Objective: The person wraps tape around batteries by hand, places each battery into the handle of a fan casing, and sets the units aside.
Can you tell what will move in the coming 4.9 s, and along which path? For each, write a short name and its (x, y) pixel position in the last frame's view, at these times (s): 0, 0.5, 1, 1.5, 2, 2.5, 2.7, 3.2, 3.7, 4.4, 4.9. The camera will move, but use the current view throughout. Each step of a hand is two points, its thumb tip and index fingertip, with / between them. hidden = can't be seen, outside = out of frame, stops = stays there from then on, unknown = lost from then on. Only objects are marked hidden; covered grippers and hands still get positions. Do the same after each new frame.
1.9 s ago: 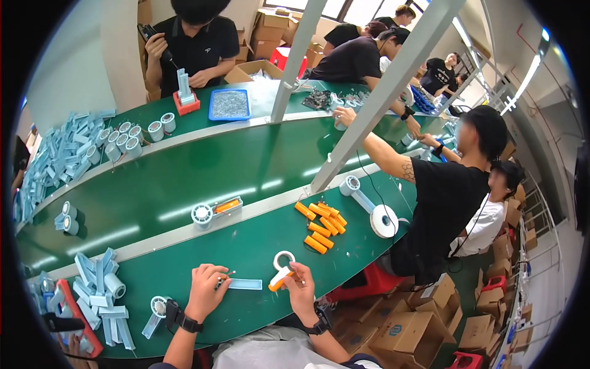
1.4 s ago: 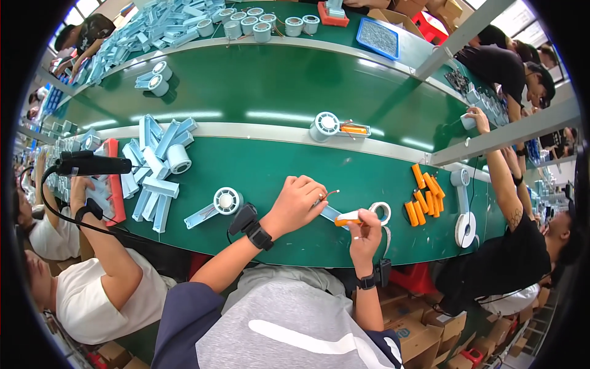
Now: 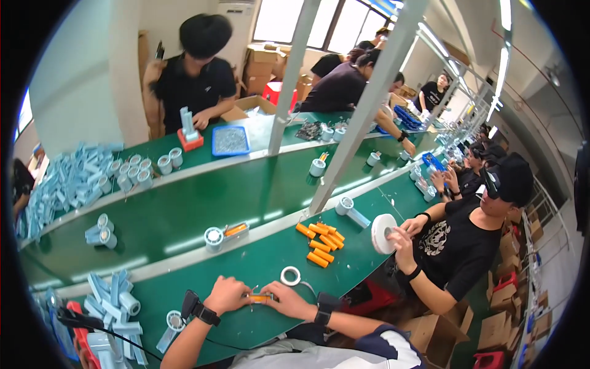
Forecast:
orange battery: (259, 298) (251, 305) (197, 238) (160, 224) hidden hidden hidden hidden hidden hidden hidden
light blue fan casing: (249, 298) (237, 308) (192, 262) (173, 228) (268, 190) stops
small white tape roll: (290, 276) (290, 276) (290, 276) (290, 276) (296, 275) (303, 283) (286, 305) (281, 306) (277, 301) (278, 302) (277, 291)
orange battery: (317, 260) (317, 260) (317, 260) (317, 260) (317, 260) (317, 260) (318, 259) (323, 276) (330, 282) (295, 299) (295, 282)
left hand: (251, 299)/(248, 291) (252, 305)/(242, 301) (203, 252)/(202, 260) (171, 223)/(170, 224) (288, 292)/(290, 281) (299, 298)/(297, 293) (286, 312)/(285, 307) (286, 317)/(283, 311) (283, 317)/(281, 308) (279, 317)/(281, 308) (287, 304)/(281, 300)
right hand: (263, 302)/(261, 293) (256, 304)/(255, 301) (321, 298)/(321, 291) (298, 289)/(301, 281) (310, 288)/(312, 287) (339, 291)/(338, 288) (327, 267)/(330, 262) (321, 284)/(322, 272) (335, 271)/(322, 273) (289, 289)/(289, 286) (298, 265)/(301, 269)

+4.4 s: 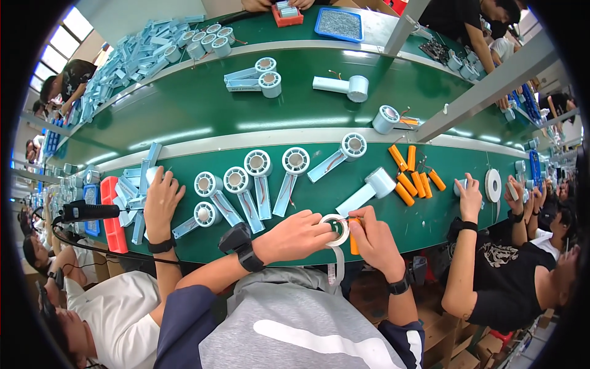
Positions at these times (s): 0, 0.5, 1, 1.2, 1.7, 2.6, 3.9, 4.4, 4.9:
small white tape roll: (333, 230) (340, 217) (370, 219) (381, 225) (386, 226) stops
orange battery: (355, 240) (366, 219) (460, 211) (429, 223) (404, 227) (411, 227) (406, 239) (362, 236) (382, 224)
light blue fan casing: (368, 191) (368, 191) (368, 191) (368, 191) (368, 191) (368, 191) (370, 185) (337, 201) (348, 218)
pair of light blue fan casings: (256, 78) (256, 78) (256, 78) (256, 78) (313, 75) (467, 161) stops
left hand: (325, 246)/(332, 238) (342, 236)/(338, 229) (368, 233)/(367, 231) (373, 230)/(373, 228) (301, 94)/(301, 67) (438, 152)/(440, 145) (362, 199)/(355, 181) (336, 231)/(324, 232) (342, 219)/(350, 209)
right hand: (353, 219)/(355, 216) (379, 196)/(379, 202) (478, 195)/(472, 191) (445, 215)/(439, 214) (415, 221)/(413, 222) (413, 224)/(413, 224) (417, 220)/(413, 220) (382, 220)/(376, 217) (403, 213)/(396, 206)

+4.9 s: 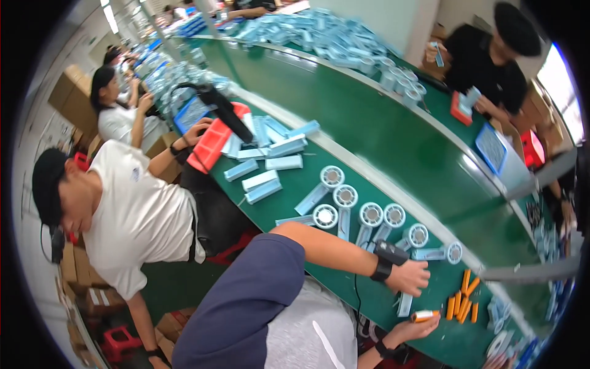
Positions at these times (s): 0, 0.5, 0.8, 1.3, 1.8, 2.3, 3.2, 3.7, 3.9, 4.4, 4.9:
orange battery: (425, 316) (431, 296) (428, 293) (420, 304) hidden hidden hidden hidden hidden (406, 303) (413, 303)
light blue fan casing: (407, 297) (403, 289) (399, 282) (407, 284) (404, 280) (409, 287) (407, 286) (406, 287) (403, 286) (408, 300) (412, 298)
left hand: (400, 294)/(412, 291) (390, 289)/(394, 284) (385, 279)/(391, 275) (398, 282)/(400, 279) (404, 276)/(409, 271) (407, 280)/(409, 277) (406, 281)/(408, 278) (409, 282)/(409, 280) (409, 281)/(409, 279) (398, 297)/(398, 289) (390, 295)/(390, 289)
right hand: (439, 319)/(436, 311) (434, 301)/(431, 295) (427, 297)/(427, 292) (422, 310)/(429, 307) (395, 290)/(403, 281) (404, 299)/(406, 292) (402, 300)/(406, 290) (404, 299)/(408, 294) (403, 297)/(405, 292) (405, 303)/(411, 302) (390, 304)/(402, 299)

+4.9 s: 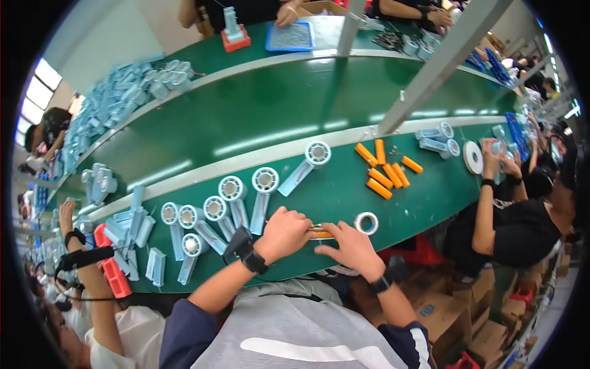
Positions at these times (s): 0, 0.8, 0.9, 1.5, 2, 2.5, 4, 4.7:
small white tape roll: (366, 223) (366, 223) (366, 223) (373, 222) (363, 222) (344, 217) (319, 241) (355, 214)
orange battery: (322, 233) (351, 111) (385, 101) stops
light blue fan casing: (314, 232) (340, 105) (372, 95) stops
orange battery: (379, 188) (379, 188) (379, 188) (379, 188) (379, 188) (379, 188) (341, 242) (434, 209)
left hand: (313, 236)/(307, 231) (323, 241)/(330, 237) (298, 239)/(304, 233) (343, 228)/(365, 212) (345, 230)/(355, 223) (330, 232)/(335, 224) (316, 256)/(315, 250) (348, 234)/(348, 227)
right hand: (319, 243)/(326, 229) (334, 116)/(337, 106) (306, 135)/(310, 119) outside (371, 244)/(380, 241) (386, 222)/(391, 217) (336, 228)/(338, 223) (450, 200)/(442, 194)

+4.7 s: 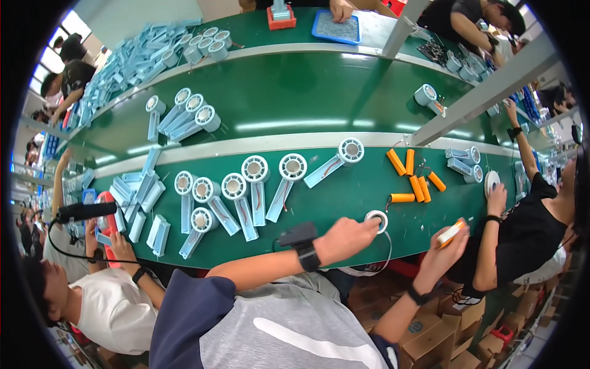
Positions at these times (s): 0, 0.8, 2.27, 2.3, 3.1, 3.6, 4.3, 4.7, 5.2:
orange battery: (451, 233) (408, 249) hidden hidden hidden (369, 189) (348, 190) (362, 164) (378, 132)
light blue fan casing: (336, 161) (352, 172) (363, 180) (363, 180) (362, 183) (371, 190) (348, 178) (407, 87) (413, 92)
bunch of three light blue fan casings: (189, 115) (189, 115) (189, 115) (189, 115) (189, 115) (189, 115) (311, 97) (334, 92) (202, 121)
left hand: (363, 239)/(365, 232) (342, 172)/(345, 166) (356, 175)/(355, 169) (356, 175)/(355, 169) (361, 182)/(359, 177) (359, 190)/(355, 186) (324, 123)/(306, 99) (348, 117)/(333, 93) (259, 152)/(232, 136)
right hand: (468, 229)/(461, 220) (417, 243)/(412, 235) (370, 185)/(371, 174) (370, 186)/(369, 175) (370, 194)/(361, 185) (372, 198)/(373, 192) (350, 196)/(354, 181) (395, 102)/(401, 96) (371, 70)/(373, 69)

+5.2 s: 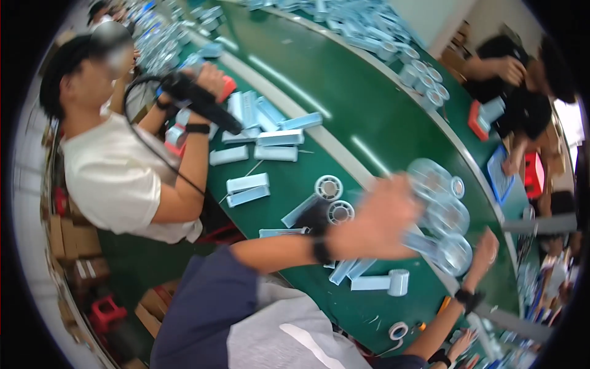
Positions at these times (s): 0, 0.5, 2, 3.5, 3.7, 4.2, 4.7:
small white tape roll: (398, 331) hidden (394, 325) (383, 310) (384, 310) (376, 314) (359, 339)
orange battery: (456, 281) (475, 270) hidden hidden hidden hidden hidden
bunch of three light blue fan casings: (437, 219) (268, 173) (288, 183) stops
light blue fan casing: (456, 188) (456, 185) (403, 246) stops
orange battery: (423, 326) (423, 326) (423, 326) (406, 327) (396, 321) (393, 322) (446, 332)
left hand: (410, 244)/(407, 213) (281, 205)/(259, 178) (380, 320)/(391, 315) (370, 321)/(376, 313) (371, 324)/(376, 316) (366, 327)/(370, 318) (359, 339)/(362, 332)
right hand: (485, 235)/(485, 232) (431, 185)/(445, 186) (356, 348)/(357, 349) (408, 317)/(408, 310) (406, 309)/(403, 304) (399, 313)/(399, 309) (451, 333)/(445, 330)

